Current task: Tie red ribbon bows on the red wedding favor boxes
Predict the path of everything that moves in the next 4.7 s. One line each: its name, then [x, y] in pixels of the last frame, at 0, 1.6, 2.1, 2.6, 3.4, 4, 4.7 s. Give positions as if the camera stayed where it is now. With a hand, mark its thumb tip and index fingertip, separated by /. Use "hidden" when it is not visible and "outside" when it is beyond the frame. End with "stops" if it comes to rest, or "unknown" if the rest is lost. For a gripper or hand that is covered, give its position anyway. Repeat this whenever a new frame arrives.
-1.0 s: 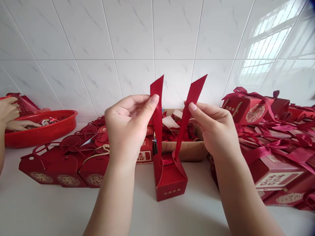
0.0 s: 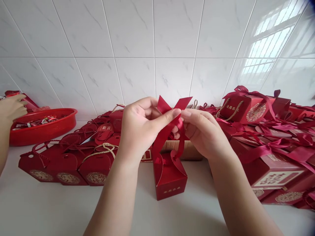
square red favor box with gold lettering: [170, 176] [171, 176] [177, 184] [172, 184] [172, 185] [167, 191] [172, 225]
red satin ribbon: [171, 121] [172, 116] [172, 132] [168, 161] [168, 165] [168, 173] [172, 205]
left hand: [185, 107]/[174, 115] [173, 117]/[168, 132] [143, 142]/[143, 132] [102, 177]/[104, 170] [136, 200]/[137, 194] [158, 171]/[156, 170] [160, 202]/[152, 206]
right hand: [180, 111]/[176, 127] [182, 114]/[175, 114] [200, 124]/[202, 134] [216, 147]/[211, 148] [193, 158]/[194, 163] [182, 165]/[184, 181] outside/[197, 229]

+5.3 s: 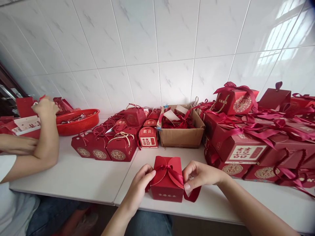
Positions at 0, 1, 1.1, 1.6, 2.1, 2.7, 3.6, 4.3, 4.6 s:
red satin ribbon: [168, 168] [168, 167] [167, 167] [169, 168] [168, 167] [167, 168] [172, 161] [171, 163] [171, 165]
left hand: [156, 169]/[149, 179] [157, 171]/[151, 180] [158, 172]/[151, 180] [159, 171]/[148, 183] [156, 160]/[150, 169] [156, 161]/[145, 171] [166, 156]/[166, 154] [157, 155]/[157, 156] [159, 163]/[159, 174]
right hand: [187, 191]/[186, 191] [184, 181]/[186, 183] [184, 182]/[185, 182] [186, 174]/[192, 174] [183, 166]/[189, 173] [188, 176]/[197, 175] [176, 164]/[167, 159] [170, 161]/[172, 166] [170, 166]/[169, 172]

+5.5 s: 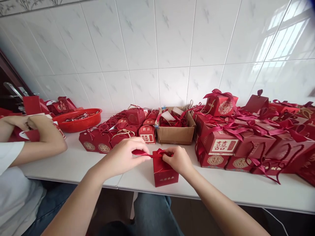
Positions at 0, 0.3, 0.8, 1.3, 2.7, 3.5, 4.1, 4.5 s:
square red favor box with gold lettering: [165, 169] [166, 170] [166, 169] [165, 170] [163, 171] [158, 177] stops
red satin ribbon: [160, 154] [162, 147] [162, 150] [164, 151] [162, 155] [162, 160] [161, 164] [159, 167]
left hand: [148, 155]/[145, 157] [166, 139]/[167, 143] [161, 137]/[157, 142] [160, 152]/[160, 156] [160, 153]/[162, 149] [158, 160]/[160, 162] [157, 160]/[159, 161] [156, 162]/[157, 158]
right hand: [164, 156]/[161, 156] [166, 157]/[163, 162] [163, 152]/[165, 162] [164, 150]/[167, 150] [162, 156]/[162, 162] [170, 158]/[167, 155] [159, 157]/[158, 151] [167, 160]/[156, 168]

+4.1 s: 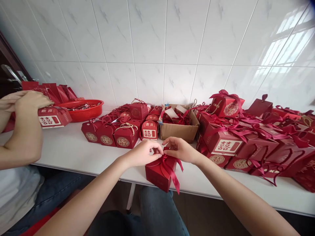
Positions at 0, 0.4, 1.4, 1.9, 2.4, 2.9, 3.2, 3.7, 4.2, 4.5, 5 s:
left hand: [161, 155]/[163, 156] [159, 156]/[161, 152] [161, 161]/[159, 160] [162, 157]/[155, 160] [164, 151]/[158, 157] [166, 154]/[164, 156] [168, 159]/[165, 155] [167, 155]/[165, 157] [168, 158]/[163, 162] [167, 162]/[160, 164] [166, 157]/[159, 163]
right hand: [163, 152]/[162, 146] [170, 155]/[160, 162] [173, 158]/[161, 165] [171, 161]/[160, 165] [168, 152]/[172, 151] [168, 149]/[171, 151] [170, 149]/[174, 150] [168, 151]/[175, 150] [169, 150]/[175, 150] [168, 151]/[176, 151] [170, 152]/[179, 154]

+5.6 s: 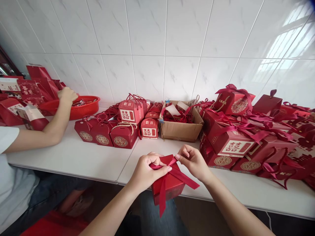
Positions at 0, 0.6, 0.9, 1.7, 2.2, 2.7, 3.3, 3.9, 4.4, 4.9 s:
square red favor box with gold lettering: [168, 182] [169, 179] [167, 181] [164, 182] [165, 181] [167, 184] [166, 184] [165, 183] [232, 163] [297, 145]
red satin ribbon: [169, 168] [171, 167] [168, 167] [163, 172] [165, 167] [169, 169] [169, 169] [164, 172] [232, 153] [303, 133]
left hand: [169, 168]/[151, 169] [162, 162]/[155, 173] [162, 160]/[157, 172] [159, 160]/[155, 170] [157, 157]/[160, 163] [169, 167]/[164, 172] [168, 168]/[161, 173] [144, 158]/[144, 155] [147, 161]/[144, 154] [147, 160]/[145, 155]
right hand: [175, 155]/[188, 157] [177, 149]/[176, 154] [169, 163]/[167, 163] [164, 172]/[166, 171] [176, 161]/[182, 167] [174, 156]/[179, 163] [175, 158]/[179, 166] [182, 212]/[169, 152] unknown

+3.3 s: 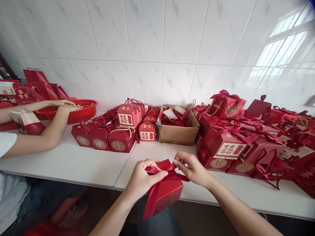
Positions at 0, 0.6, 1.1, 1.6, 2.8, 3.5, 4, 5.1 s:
square red favor box with gold lettering: [164, 187] [163, 186] [228, 166] [286, 147] hidden hidden hidden hidden
red satin ribbon: [167, 172] [162, 176] [227, 156] [291, 136] hidden hidden hidden hidden
rounded red favor box with cord handle: [130, 115] [130, 115] [130, 115] [130, 115] [130, 115] [129, 111] [152, 153] [162, 164]
left hand: [166, 172]/[160, 176] [143, 162]/[142, 159] [145, 165]/[143, 158] [145, 164]/[143, 159] [138, 155]/[136, 154] [135, 116]/[111, 100] [154, 167]/[134, 145] [156, 185]/[142, 150]
right hand: [173, 161]/[176, 169] [180, 216]/[167, 156] unknown

